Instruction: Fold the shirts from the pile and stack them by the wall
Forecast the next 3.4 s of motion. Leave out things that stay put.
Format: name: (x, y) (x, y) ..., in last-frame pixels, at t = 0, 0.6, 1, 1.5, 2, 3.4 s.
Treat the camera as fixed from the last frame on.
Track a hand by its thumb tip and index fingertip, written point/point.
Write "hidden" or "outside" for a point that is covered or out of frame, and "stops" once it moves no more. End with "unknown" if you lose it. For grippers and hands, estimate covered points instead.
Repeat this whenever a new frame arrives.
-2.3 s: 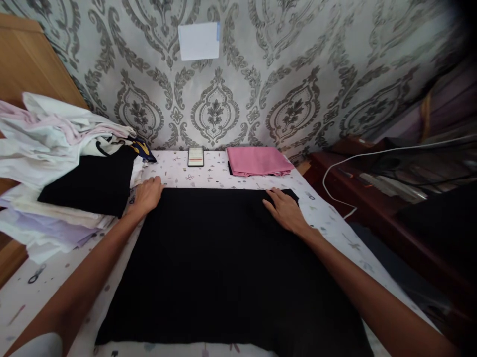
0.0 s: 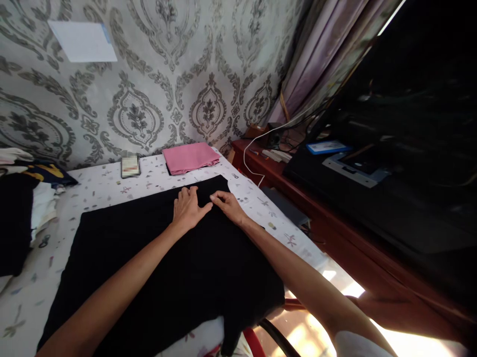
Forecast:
left hand: (210, 203)/(198, 189) (201, 199)/(201, 192) (190, 207)/(194, 200) (194, 205)/(191, 208) (210, 210)/(202, 193) (130, 337)/(144, 294)
right hand: (209, 196)/(213, 204) (209, 196)/(213, 203) (208, 198)/(211, 207) (209, 196)/(210, 203) (204, 189)/(210, 179) (268, 277)/(269, 259)

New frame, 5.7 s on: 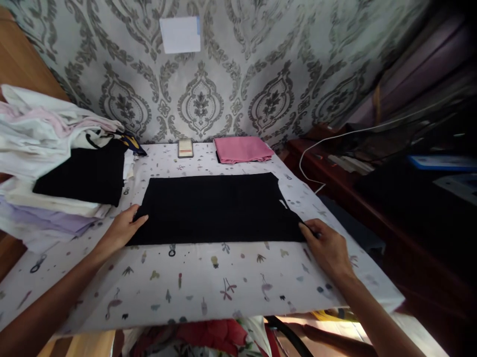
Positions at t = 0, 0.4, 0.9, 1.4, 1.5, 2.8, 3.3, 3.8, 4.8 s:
black T-shirt: (215, 208) (215, 208) (207, 210) (203, 209) (202, 208) (224, 209) (219, 210) stops
left hand: (150, 214)/(147, 213) (166, 226)/(168, 204) (170, 225)/(179, 204) (269, 210)/(268, 194) (266, 207)/(265, 192) (210, 226)/(213, 206) (151, 192)/(156, 192) (144, 188)/(153, 185) (154, 182)/(156, 181)
right hand: (299, 222)/(301, 227) (289, 220)/(283, 210) (279, 234)/(277, 215) (295, 238)/(287, 225) (311, 239)/(303, 227) (247, 202)/(248, 190) (225, 198)/(223, 186) (218, 195)/(216, 187) (156, 212)/(157, 215)

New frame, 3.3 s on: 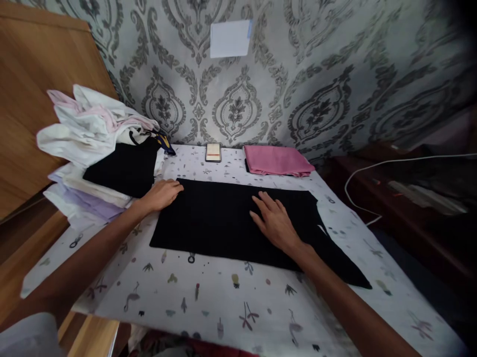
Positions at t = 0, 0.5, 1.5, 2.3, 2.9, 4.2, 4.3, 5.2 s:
black T-shirt: (244, 223) (245, 222) (247, 224) (243, 222) (233, 223) (239, 222) stops
left hand: (177, 191)/(181, 193) (172, 187)/(180, 185) (181, 182)/(183, 181) (188, 216)/(192, 204) (189, 221)/(193, 204) (187, 213)/(185, 207) (189, 215)/(192, 202) (187, 179)/(188, 175)
right hand: (253, 211)/(252, 198) (245, 207)/(243, 197) (180, 213)/(180, 216) (219, 217)/(224, 222) (292, 211)/(286, 201) (317, 223)/(317, 222) (300, 218)/(301, 212) (157, 248)/(167, 219)

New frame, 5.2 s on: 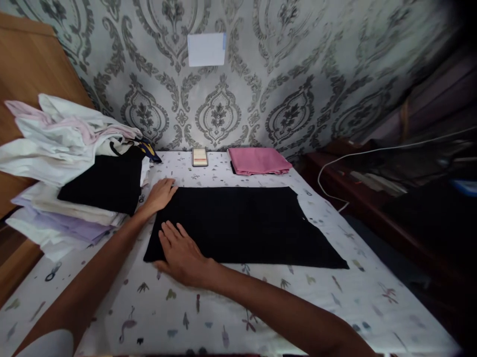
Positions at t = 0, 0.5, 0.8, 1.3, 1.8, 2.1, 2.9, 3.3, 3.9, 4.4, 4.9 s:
black T-shirt: (235, 224) (236, 223) (237, 223) (254, 223) (260, 224) (260, 222) (260, 222) (263, 222) (262, 223) (259, 221) (264, 226)
left hand: (175, 187)/(175, 183) (171, 191)/(164, 189) (174, 186)/(169, 183) (207, 176)/(205, 171) (240, 185)/(234, 185) (238, 183)/(234, 182) (238, 185)/(237, 184) (244, 185)/(242, 184) (236, 181)/(234, 182) (220, 185)/(218, 184) (231, 222)/(229, 224)
right hand: (151, 265)/(159, 232) (164, 256)/(159, 250) (172, 246)/(165, 237) (216, 250)/(199, 235) (249, 250)/(238, 243) (255, 252)/(242, 238) (254, 248)/(243, 232) (262, 251)/(249, 226) (269, 240)/(260, 230) (227, 198)/(230, 188) (230, 197)/(229, 189)

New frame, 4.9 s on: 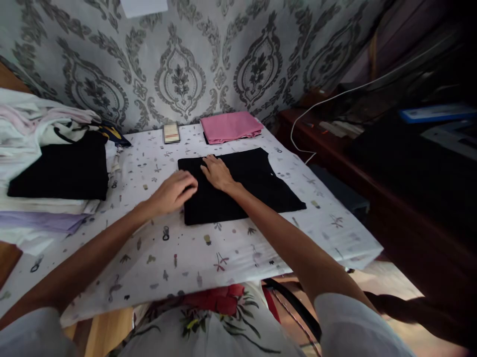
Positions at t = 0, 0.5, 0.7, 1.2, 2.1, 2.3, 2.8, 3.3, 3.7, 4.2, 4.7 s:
black T-shirt: (233, 186) (233, 184) (234, 186) (233, 188) (231, 183) (241, 180) (262, 181) (264, 185) (265, 186) (261, 183) (259, 186)
left hand: (195, 186)/(197, 190) (178, 237)/(192, 228) (178, 243)/(190, 236) (183, 175)/(176, 175) (194, 159)/(188, 159) (197, 145)/(193, 136) (266, 127)/(256, 132) (278, 141)/(268, 143) (271, 155)/(273, 144) (286, 208)/(288, 184) (237, 144)/(236, 145)
right hand: (201, 166)/(201, 159) (202, 192)/(200, 181) (202, 192)/(202, 180) (223, 152)/(219, 149) (192, 214)/(188, 212) (209, 206)/(206, 203) (302, 193)/(294, 177) (305, 197)/(293, 195) (306, 191)/(296, 192) (232, 162)/(228, 152) (251, 137)/(245, 135)

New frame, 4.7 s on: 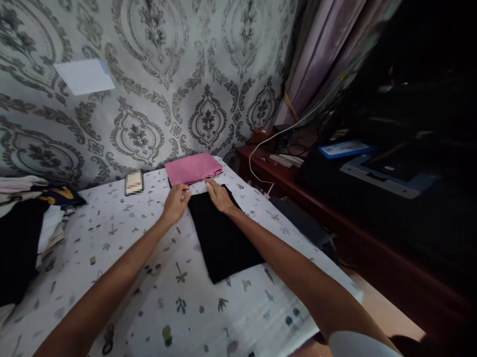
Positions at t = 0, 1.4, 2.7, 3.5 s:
black T-shirt: (224, 233) (228, 231) (188, 156) (194, 165)
left hand: (193, 193)/(192, 194) (199, 233)/(195, 230) (166, 162)/(161, 155) (183, 161)/(180, 151)
right hand: (207, 183)/(203, 179) (204, 196)/(209, 191) (212, 151)/(211, 151) (195, 157)/(194, 152)

